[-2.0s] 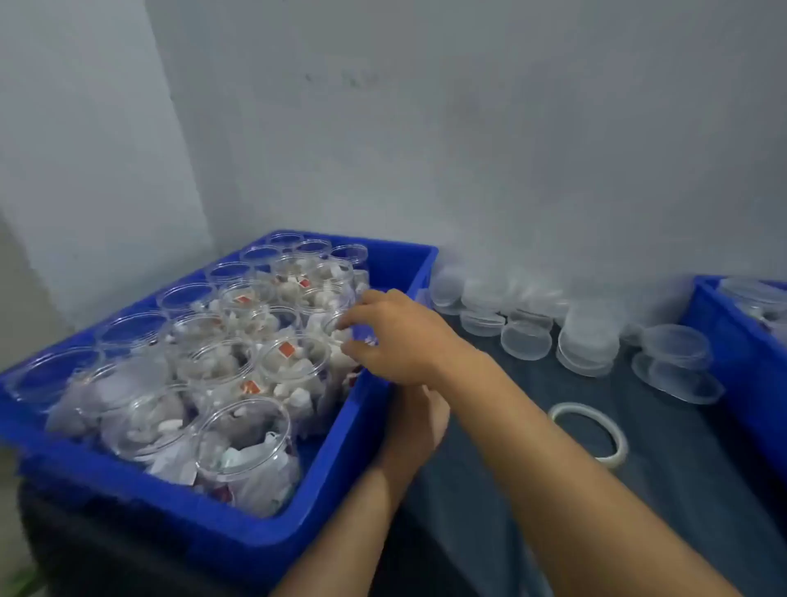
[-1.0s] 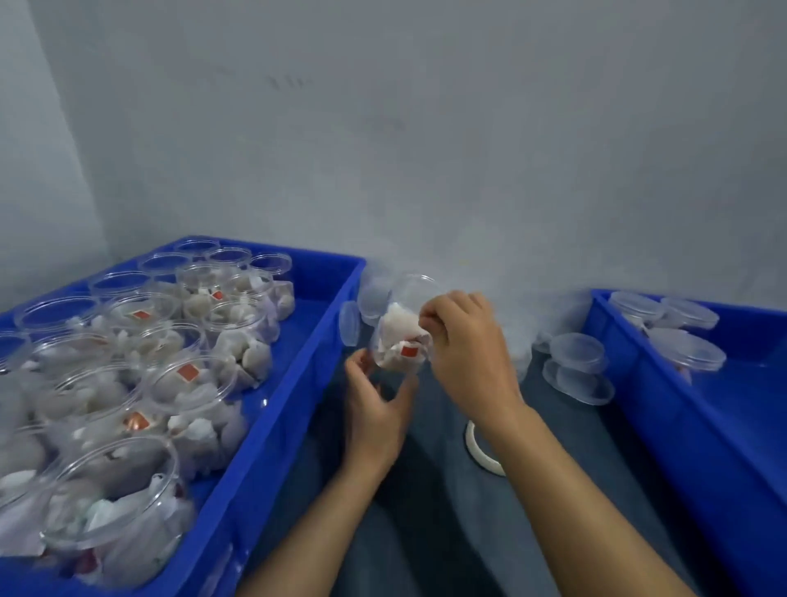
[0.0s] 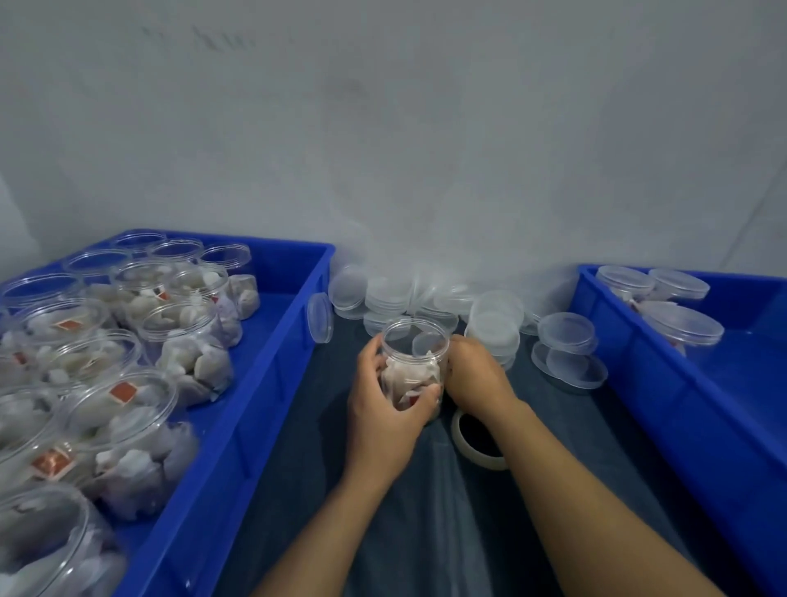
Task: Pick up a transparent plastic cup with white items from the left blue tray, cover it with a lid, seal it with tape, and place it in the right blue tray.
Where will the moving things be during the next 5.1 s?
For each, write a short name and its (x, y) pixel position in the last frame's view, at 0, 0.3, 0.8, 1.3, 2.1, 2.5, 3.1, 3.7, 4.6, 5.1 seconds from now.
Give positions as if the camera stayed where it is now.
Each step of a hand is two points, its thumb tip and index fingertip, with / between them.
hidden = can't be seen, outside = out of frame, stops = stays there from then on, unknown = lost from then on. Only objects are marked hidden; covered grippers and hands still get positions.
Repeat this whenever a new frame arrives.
clear plastic cup of white tea bags: (412, 367) (416, 369) (444, 380) (461, 388) (437, 395) (437, 396) (436, 401) (440, 397) (443, 391) (417, 378)
translucent round plastic lid: (494, 329) (486, 324) (470, 341) (480, 352) (456, 362) (454, 364) (459, 371) (462, 367) (462, 364) (410, 340)
left hand: (435, 391)/(387, 334) (436, 392)/(392, 334) (467, 408)/(412, 329) (474, 420)/(435, 330) (456, 411)/(431, 339) (455, 411)/(436, 342) (452, 430)/(435, 345) (461, 423)/(431, 335) (464, 407)/(419, 339) (441, 387)/(372, 328)
right hand: (441, 362)/(442, 373) (474, 329)/(468, 327) (507, 334)/(494, 323) (516, 340)/(496, 317) (481, 364)/(457, 341) (476, 365)/(451, 343) (464, 376)/(454, 350) (471, 377)/(462, 338) (443, 379)/(468, 336) (465, 450)/(493, 455)

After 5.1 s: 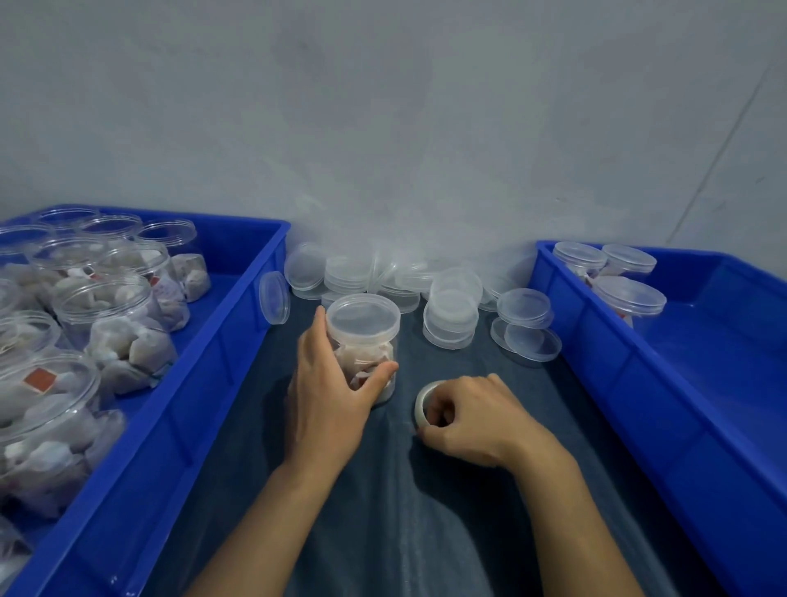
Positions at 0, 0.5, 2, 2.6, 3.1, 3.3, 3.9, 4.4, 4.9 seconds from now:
roll of clear tape: (440, 407) (439, 343) (438, 363) (440, 350) (435, 349) (447, 352) (431, 327) hidden hidden
left hand: (395, 363)/(323, 305) (430, 364)/(421, 330) (405, 361)/(409, 360) (405, 363)/(410, 370) (399, 364)/(402, 368) (396, 368)/(399, 374) (353, 347)/(354, 358) (347, 342)/(350, 351) (347, 338)/(339, 345)
right hand: (419, 425)/(447, 429) (452, 342)/(443, 359) (428, 366)/(427, 353) (430, 366)/(425, 362) (426, 377)/(412, 348) (428, 382)/(422, 331) (410, 340)/(396, 293) (404, 350)/(404, 331) (393, 345)/(406, 337)

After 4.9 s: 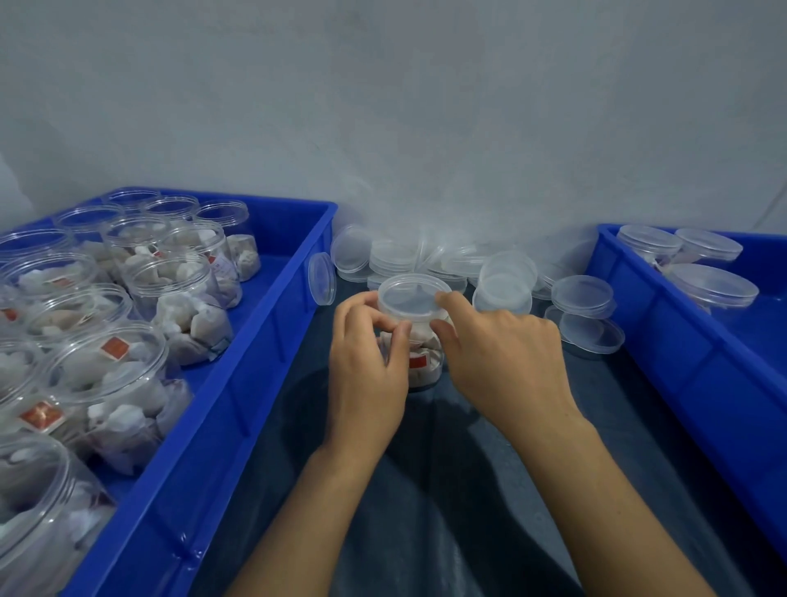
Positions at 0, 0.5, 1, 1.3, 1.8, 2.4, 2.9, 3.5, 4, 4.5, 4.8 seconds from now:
clear plastic cup of white tea bags: (416, 336) (412, 339) (410, 358) (414, 363) (425, 373) (438, 353) (435, 348) (442, 350) (429, 349) (434, 367) (422, 372)
translucent round plastic lid: (414, 295) (412, 297) (412, 304) (417, 309) (426, 316) (437, 312) (437, 309) (442, 310) (428, 311) (439, 317) (423, 321)
roll of clear tape: hidden hidden (471, 332) (477, 328) (483, 335) (492, 338) (499, 341) (498, 342) (490, 341) (498, 348) hidden
left hand: (399, 320)/(392, 326) (415, 320)/(395, 292) (409, 307)/(386, 306) (409, 306)/(392, 310) (406, 307)/(401, 320) (462, 363)/(404, 294) (459, 355)/(397, 286) (458, 351)/(400, 293) (454, 360)/(397, 297) (453, 348)/(419, 312) (440, 326)/(402, 322)
right hand: (446, 329)/(460, 321) (444, 327)/(451, 318) (466, 331)/(455, 290) (469, 326)/(451, 289) (465, 329)/(443, 300) (470, 328)/(448, 306) (480, 330)/(472, 311) (472, 326)/(461, 310) (472, 332)/(460, 315) (469, 334)/(460, 327) (475, 348)/(442, 317)

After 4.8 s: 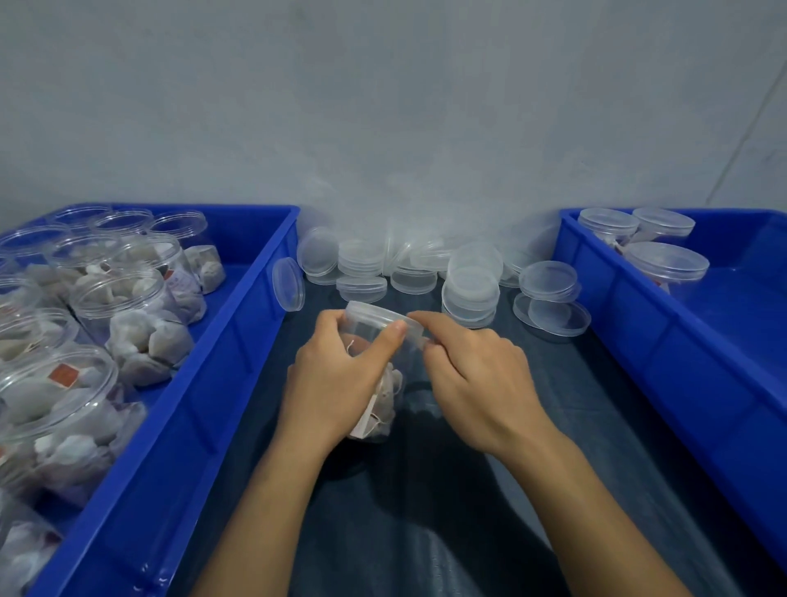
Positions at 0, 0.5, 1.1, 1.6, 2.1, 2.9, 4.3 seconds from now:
left hand: (401, 323)/(367, 322) (394, 319)/(370, 332) (384, 314)/(344, 290) (374, 308)/(359, 305) (366, 312)/(360, 312) (373, 315)/(342, 314) (371, 307)/(372, 319)
right hand: (437, 343)/(405, 314) (437, 329)/(421, 314) (425, 325)/(415, 319) (435, 328)/(422, 308) (425, 333)/(405, 322) (431, 333)/(417, 308) (430, 332)/(414, 311)

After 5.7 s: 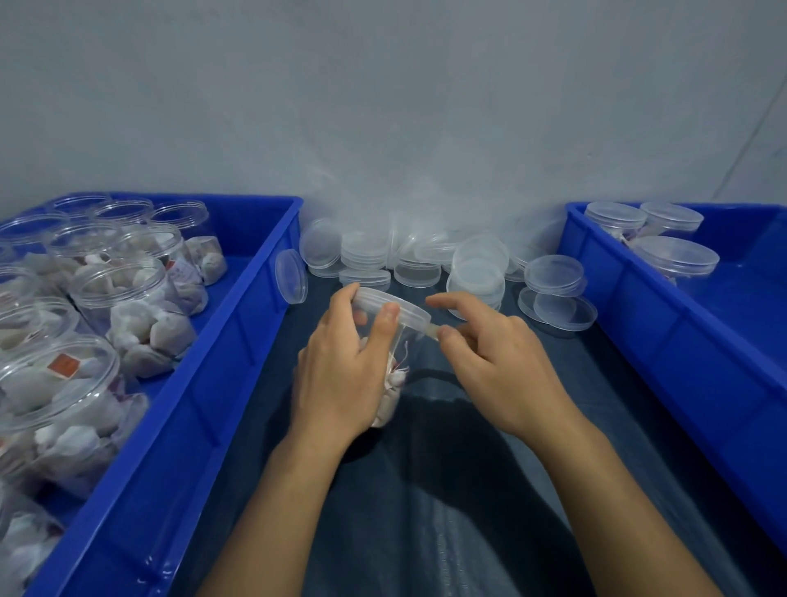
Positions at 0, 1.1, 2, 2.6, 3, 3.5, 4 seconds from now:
left hand: (385, 302)/(362, 284) (376, 299)/(375, 292) (412, 314)/(351, 271) (427, 330)/(350, 279) (427, 331)/(359, 292) (389, 312)/(380, 326) (369, 298)/(409, 325)
right hand: (448, 328)/(426, 304) (433, 330)/(431, 321) (438, 331)/(421, 314) (428, 331)/(450, 365) (427, 332)/(450, 374) (432, 324)/(470, 359) (457, 331)/(490, 363)

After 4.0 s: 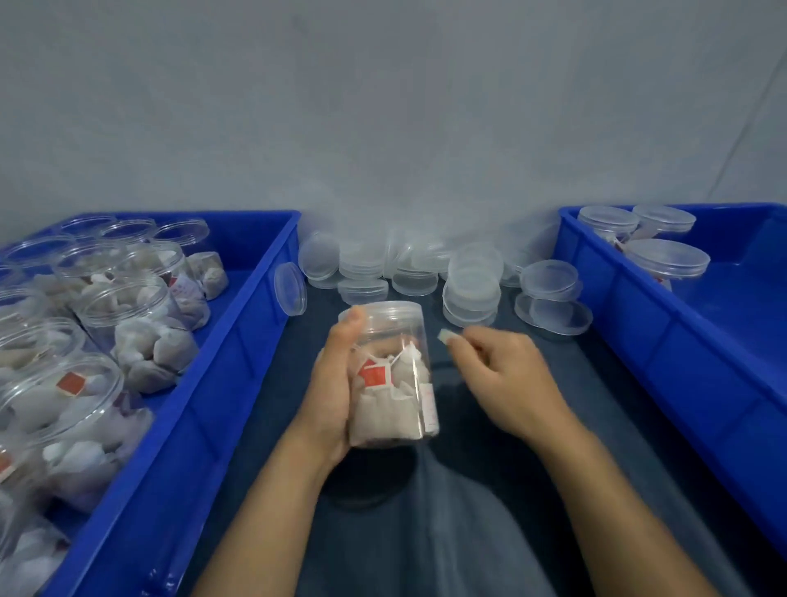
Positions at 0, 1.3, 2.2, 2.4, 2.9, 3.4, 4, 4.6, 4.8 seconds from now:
clear plastic cup of white tea bags: (390, 377) (391, 367) (391, 366) (390, 368) (393, 373) (402, 381) (403, 386) stops
translucent round plastic lid: (381, 314) (384, 315) (384, 315) (384, 316) (389, 320) (390, 322) (393, 327) stops
roll of clear tape: (465, 346) (445, 376) stops
left hand: (363, 310)/(404, 335) (405, 326)/(356, 297) (406, 328)/(355, 294) (405, 327)/(355, 294) (406, 330)/(363, 299) (391, 321)/(376, 306) (389, 324)/(385, 314) (385, 328)/(387, 321) (387, 336)/(387, 323)
right hand: (450, 339)/(485, 369) (435, 314)/(429, 318) (429, 331)/(425, 336) (429, 330)/(425, 335) (431, 340)/(428, 346) (420, 322)/(419, 300) (429, 323)/(415, 310) (429, 325)/(415, 309) (423, 333)/(413, 314)

